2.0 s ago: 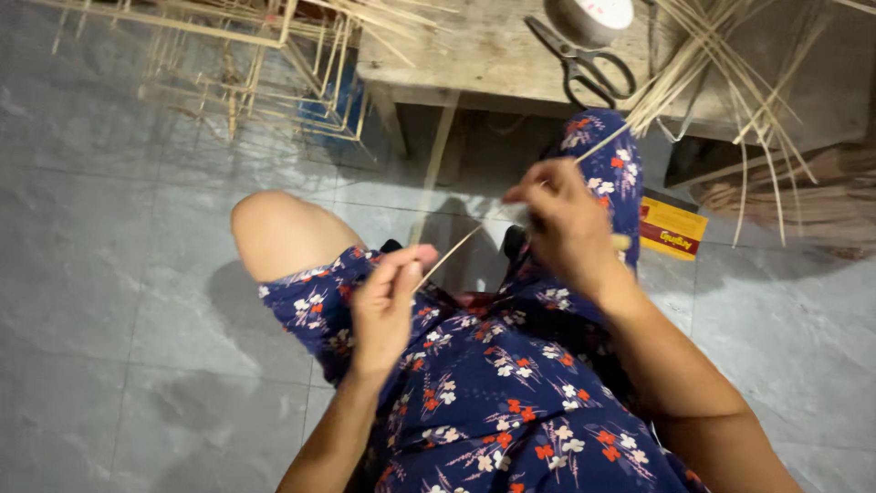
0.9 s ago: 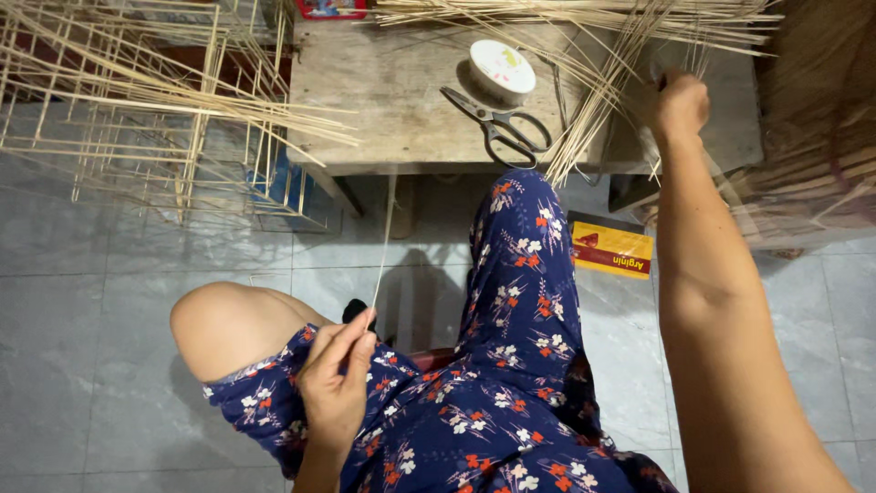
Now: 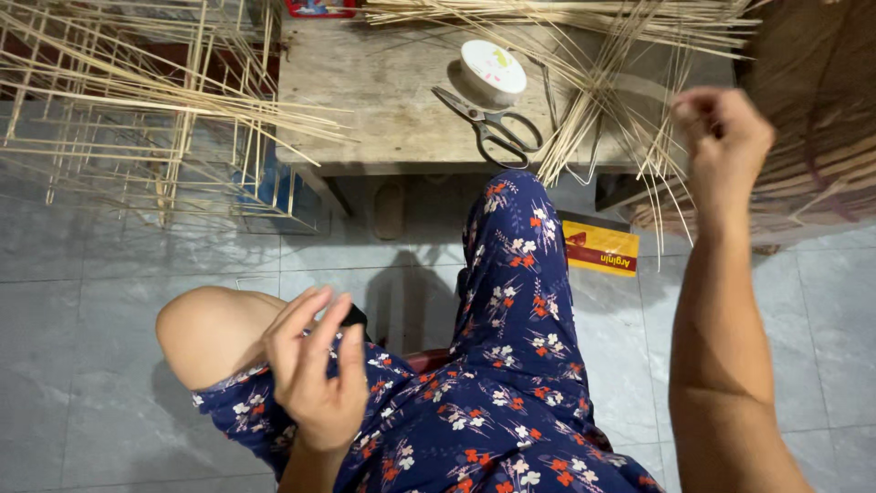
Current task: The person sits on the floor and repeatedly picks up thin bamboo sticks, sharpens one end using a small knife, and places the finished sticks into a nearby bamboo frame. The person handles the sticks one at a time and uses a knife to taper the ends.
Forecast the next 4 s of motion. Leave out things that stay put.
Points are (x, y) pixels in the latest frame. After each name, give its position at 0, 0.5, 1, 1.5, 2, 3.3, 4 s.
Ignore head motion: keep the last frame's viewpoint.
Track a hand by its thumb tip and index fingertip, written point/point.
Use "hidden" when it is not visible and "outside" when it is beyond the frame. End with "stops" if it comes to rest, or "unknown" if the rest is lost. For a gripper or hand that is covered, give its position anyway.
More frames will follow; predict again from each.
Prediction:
small knife with wooden handle: (714, 126) (658, 111) (445, 91) (228, 69) (255, 42) (543, 195) (440, 304)
thin bamboo strip: (657, 96) (675, 91) hidden hidden hidden hidden hidden
thin bamboo stick: hidden hidden hidden hidden (191, 83) (477, 116) (314, 293)
left hand: (353, 320)/(340, 297) (351, 312)/(354, 292) (345, 257)/(343, 246) (335, 261)/(333, 248) (326, 252)/(323, 236) (269, 108)/(275, 114) (470, 397)/(483, 384)
right hand: (687, 113)/(684, 103) (651, 117)/(659, 109) (444, 90)/(437, 66) (227, 91)/(247, 74) (251, 69)/(270, 60) (507, 194)/(504, 195) (424, 323)/(429, 330)

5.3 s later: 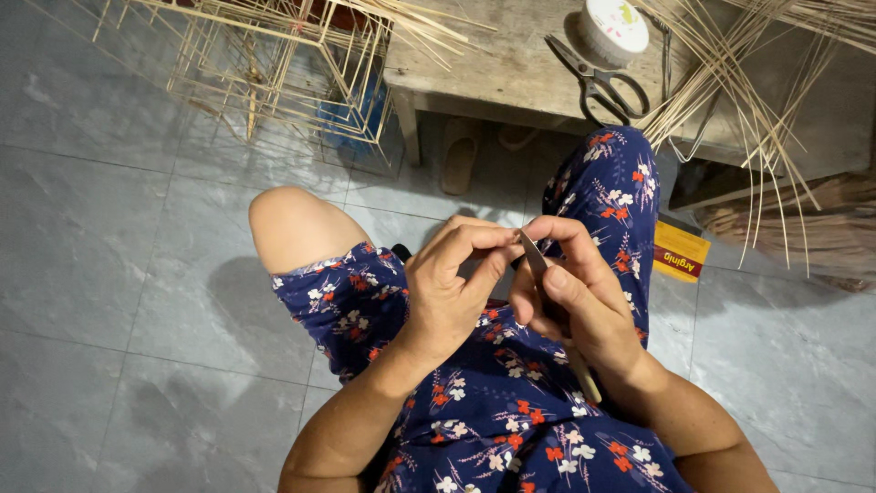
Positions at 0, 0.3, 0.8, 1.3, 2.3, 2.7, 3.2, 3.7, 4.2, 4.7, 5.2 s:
small knife with wooden handle: (541, 271) (537, 271) (536, 272) (533, 273) (521, 253) (558, 351) (480, 237) (474, 246) (493, 224) (666, 145) (558, 212)
thin bamboo stick: (515, 236) (512, 236) (511, 237) (509, 238) (495, 235) (487, 250) (351, 266) (433, 258) (444, 260) (409, 273) (442, 184)
left hand: (507, 241)/(504, 233) (506, 242)/(503, 234) (507, 242)/(502, 236) (502, 245)/(502, 238) (494, 236)/(480, 205) (483, 247)/(476, 238) (148, 294)/(157, 294) unknown
right hand: (553, 270)/(527, 236) (548, 270)/(523, 235) (547, 271)/(522, 237) (544, 267)/(520, 235) (529, 254)/(512, 225) (498, 262)/(485, 240) (475, 243)/(474, 221) (468, 266)/(468, 223) (490, 247)/(500, 194) (655, 142)/(694, 98) (558, 213)/(541, 194)

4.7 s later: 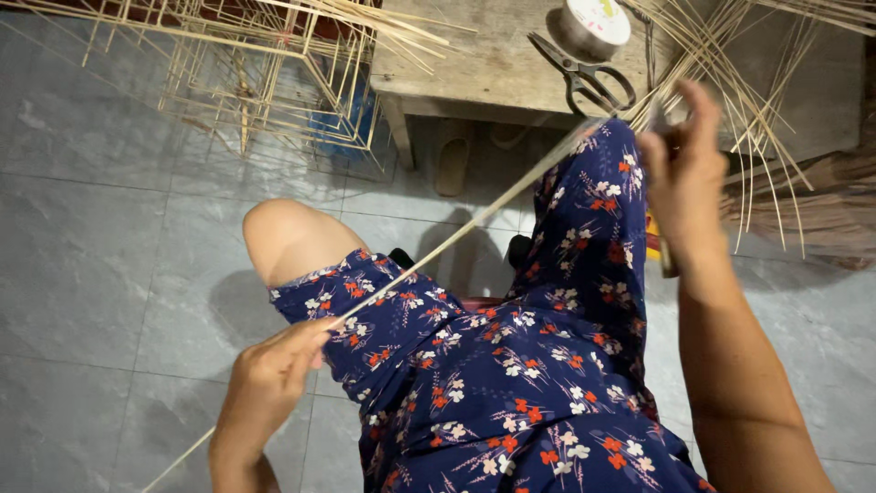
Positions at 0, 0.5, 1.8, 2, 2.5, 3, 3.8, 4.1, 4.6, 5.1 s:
small knife with wooden handle: (660, 137) (550, 210) (854, 78) (820, 96) outside (723, 104) outside outside outside outside
thin bamboo stick: (404, 277) (433, 186) (830, 33) (789, 65) (791, 93) hidden hidden hidden hidden hidden
left hand: (319, 337)/(332, 314) (399, 275)/(420, 268) (444, 190)/(452, 175) (429, 206)/(437, 195) (435, 214)/(442, 204) (439, 214)/(444, 203) (438, 215)/(440, 206) stops
right hand: (648, 134)/(685, 87) (551, 211)/(533, 192) (825, 82)/(818, 84) (798, 96)/(803, 97) (789, 104)/(799, 94) (760, 47)/(772, 50) (328, 3)/outside outside outside outside

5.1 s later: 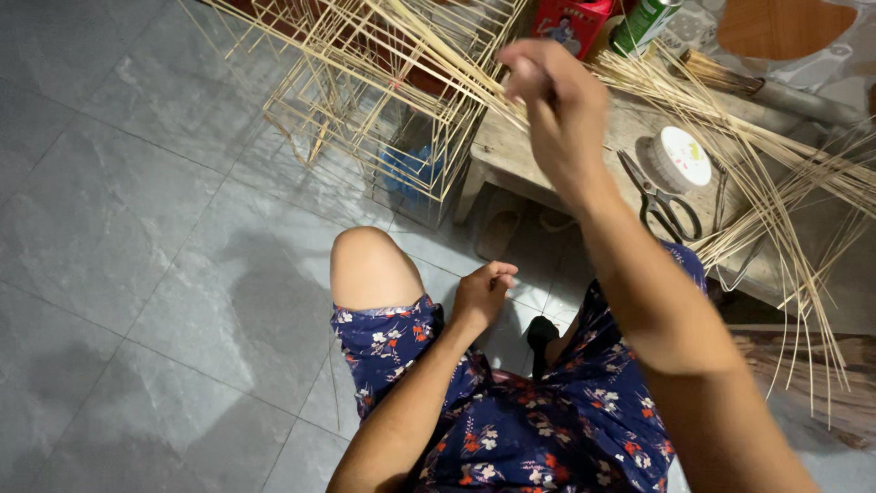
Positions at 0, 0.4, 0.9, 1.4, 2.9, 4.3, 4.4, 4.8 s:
small knife with wooden handle: (528, 79) (675, 438) (805, 430) (549, 332) (811, 298) (591, 348) (600, 328) (570, 286)
long thin bamboo stick: hidden hidden hidden hidden (650, 276) (388, 188) (412, 184) (569, 294)
left hand: (508, 276)/(512, 269) (490, 231)/(496, 214) (419, 83)/(428, 62) (405, 74)/(412, 73) (563, 275)/(578, 265) (422, 219)/(425, 219) (451, 242)/(453, 249) (563, 307)/(563, 283)
right hand: (519, 69)/(509, 66) (759, 401)/(735, 376) (721, 395)/(695, 386) (546, 345)/(519, 340) (754, 285)/(724, 281) (565, 352)/(564, 351) (566, 339)/(558, 332) (548, 313)/(543, 311)

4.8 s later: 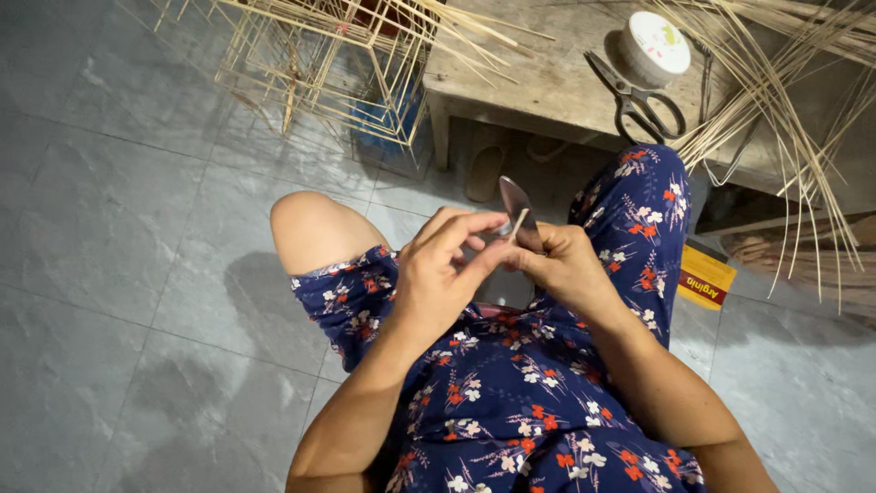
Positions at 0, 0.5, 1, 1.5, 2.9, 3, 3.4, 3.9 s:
small knife with wooden handle: (523, 222) (548, 224) (520, 239) (515, 240) (514, 235) (513, 232) (522, 235) (504, 238)
long thin bamboo stick: (515, 230) (497, 227) (504, 230) (501, 231) (499, 223) (498, 223) (507, 220) (492, 218)
left hand: (499, 244)/(494, 219) (498, 232)/(490, 212) (503, 234)/(493, 221) (499, 234)/(493, 218) (488, 227)/(491, 212) (487, 225)/(488, 213) (489, 230)/(492, 216) (479, 226)/(476, 207)
right hand: (505, 254)/(502, 253) (560, 245)/(525, 202) (540, 263)/(517, 213) (535, 262)/(514, 214) (537, 253)/(510, 210) (534, 253)/(508, 210) (541, 256)/(515, 211) (521, 252)/(499, 217)

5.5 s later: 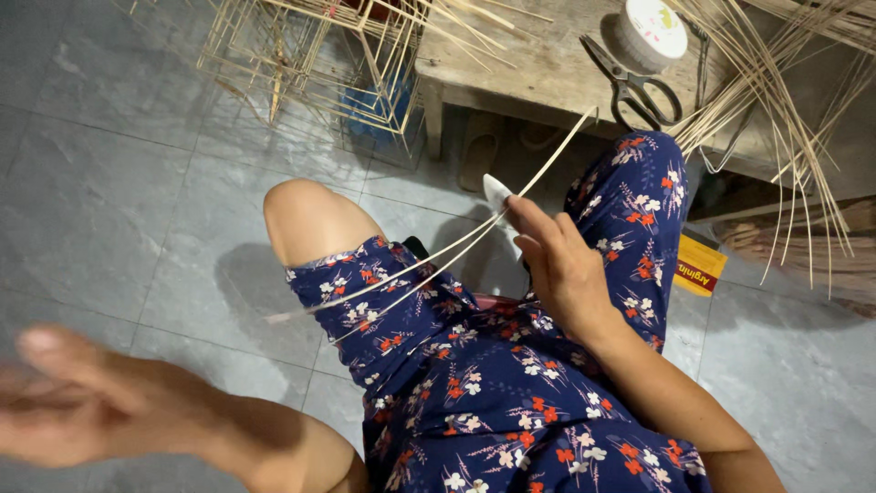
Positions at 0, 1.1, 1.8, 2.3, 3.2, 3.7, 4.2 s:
small knife with wooden handle: (505, 210) (573, 167) (651, 127) (743, 164) outside (832, 62) hidden
long thin bamboo stick: (465, 240) (448, 278) (461, 260) (406, 249) (735, 81) (800, 95) hidden
right hand: (520, 241)/(515, 201) (574, 196)/(574, 150) (648, 148)/(658, 103) (686, 163)/(680, 139) outside (813, 70)/(814, 72) (780, 50)/(785, 38)

